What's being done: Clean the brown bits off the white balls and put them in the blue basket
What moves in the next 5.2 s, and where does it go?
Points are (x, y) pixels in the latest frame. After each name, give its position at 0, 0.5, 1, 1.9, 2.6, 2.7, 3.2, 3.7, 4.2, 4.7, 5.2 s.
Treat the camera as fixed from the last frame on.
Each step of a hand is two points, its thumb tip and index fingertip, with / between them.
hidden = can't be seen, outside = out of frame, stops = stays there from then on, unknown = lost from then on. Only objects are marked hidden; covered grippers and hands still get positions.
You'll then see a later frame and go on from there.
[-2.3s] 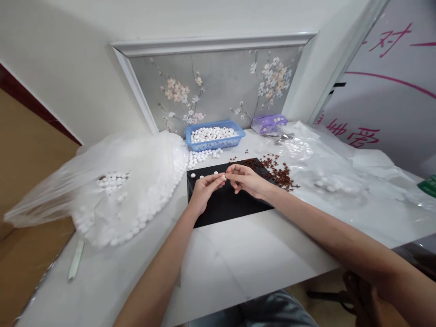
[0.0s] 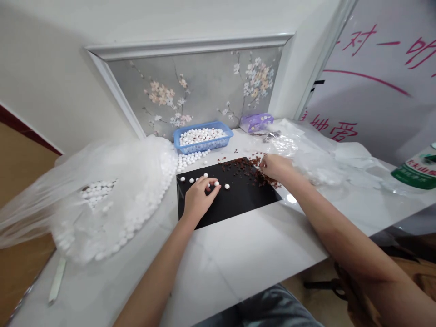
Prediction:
left hand: (218, 186)/(219, 183) (217, 185)/(218, 182) (219, 183)/(218, 179) (225, 185)/(226, 184) (222, 183)/(224, 183) (222, 183)/(224, 183) (221, 183)/(222, 182) (221, 184)/(222, 184) (217, 182)/(215, 183) (208, 185)/(210, 179) (209, 182)/(212, 169)
right hand: (266, 171)/(262, 169) (261, 172)/(258, 171) (250, 157)/(251, 157) (227, 177)/(226, 180) (227, 180)/(226, 182) (226, 182)/(225, 181) (224, 185)/(222, 181) (224, 186)/(220, 185) (226, 182)/(224, 176) (215, 166)/(213, 163) (213, 180)/(217, 187)

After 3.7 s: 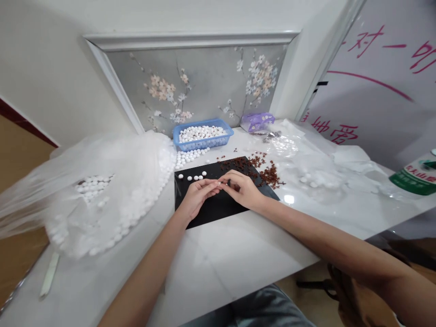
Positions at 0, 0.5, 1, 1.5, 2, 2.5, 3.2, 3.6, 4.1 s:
small white ball: hidden hidden (210, 186) (210, 186) (218, 183) (219, 184) (218, 183) (216, 181) (220, 180)
left hand: (218, 183)/(220, 183) (214, 181)/(213, 182) (206, 184)/(208, 177) (206, 181)/(211, 167) (220, 186)/(222, 179) (220, 186)/(221, 181) (218, 186)/(220, 181) (218, 183)/(219, 178) (223, 182)/(221, 177)
right hand: (222, 186)/(218, 184) (224, 181)/(223, 175) (214, 164)/(212, 162) (211, 179)/(214, 186) (220, 180)/(224, 187) (265, 174)/(265, 175) (264, 160)/(260, 157) (235, 168)/(232, 168) (226, 173)/(226, 171)

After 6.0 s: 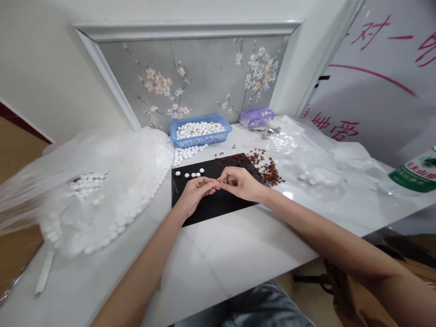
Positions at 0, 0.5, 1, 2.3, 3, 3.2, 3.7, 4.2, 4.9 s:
small white ball: hidden (207, 184) (203, 181) (207, 177) (213, 176) stops
left hand: (216, 182)/(217, 183) (211, 182)/(210, 184) (203, 185)/(204, 181) (209, 179)/(210, 177) (216, 178)/(213, 176) (216, 178)/(214, 175) (215, 178)/(214, 176) stops
right hand: (218, 186)/(222, 184) (213, 162)/(211, 161) (200, 151)/(201, 152) (243, 157)/(240, 156) (224, 163)/(223, 156) (219, 170)/(217, 165) (218, 174)/(219, 171) (214, 180)/(214, 172) (215, 180)/(218, 179)

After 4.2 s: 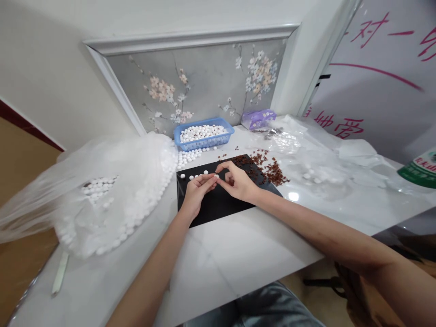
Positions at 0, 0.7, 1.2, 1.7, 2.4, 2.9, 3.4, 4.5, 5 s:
small white ball: hidden hidden hidden (201, 179) (200, 177) (225, 176) (218, 181) (222, 182) (223, 183)
left hand: (217, 178)/(216, 175) (217, 180)/(216, 176) (216, 180)/(215, 179) (203, 181)/(203, 182) (199, 177)/(201, 176) (229, 185)/(229, 178) (221, 182)/(221, 178) (223, 182)/(224, 180) (224, 183)/(225, 181)
right hand: (219, 181)/(218, 173) (219, 181)/(222, 179) (218, 184)/(218, 179) (212, 152)/(216, 151) (203, 156)/(203, 157) (228, 174)/(232, 178) (256, 170)/(256, 174) (231, 177)/(234, 183) (238, 178)/(239, 181)

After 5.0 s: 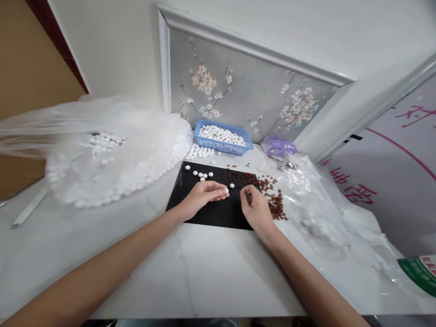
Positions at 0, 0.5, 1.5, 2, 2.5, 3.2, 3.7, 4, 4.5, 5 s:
left hand: (228, 191)/(228, 189) (228, 191)/(228, 190) (230, 195)/(231, 193) (230, 198)/(228, 196) (230, 198)/(228, 196) (231, 200)/(227, 197) (231, 201)/(228, 198) (231, 201)/(228, 198) (230, 193)/(229, 192) (231, 193)/(229, 196)
right hand: (242, 192)/(240, 196) (240, 197)/(240, 199) (234, 195)/(235, 202) (232, 194)/(233, 200) (231, 194)/(234, 201) (231, 195)/(233, 201) (231, 195)/(232, 202) (231, 196)/(232, 202) (233, 196)/(235, 193) (231, 199)/(232, 195)

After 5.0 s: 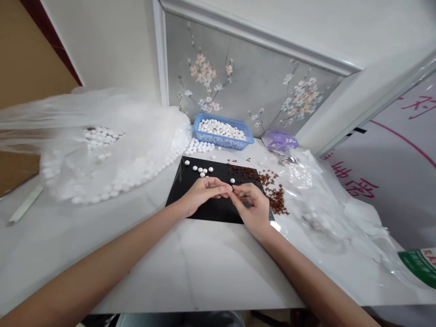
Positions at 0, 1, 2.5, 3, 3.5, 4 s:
small white ball: (230, 189) (212, 158) hidden hidden hidden hidden
small white ball: hidden (216, 188) (223, 182) (225, 184) stops
left hand: (231, 188)/(230, 191) (224, 192)/(219, 191) (225, 183)/(224, 180) (227, 186)/(227, 184) stops
right hand: (232, 194)/(232, 190) (213, 160)/(215, 160) (235, 186)/(234, 189) (234, 185)/(233, 188) (232, 186)/(232, 191) (231, 186)/(233, 191)

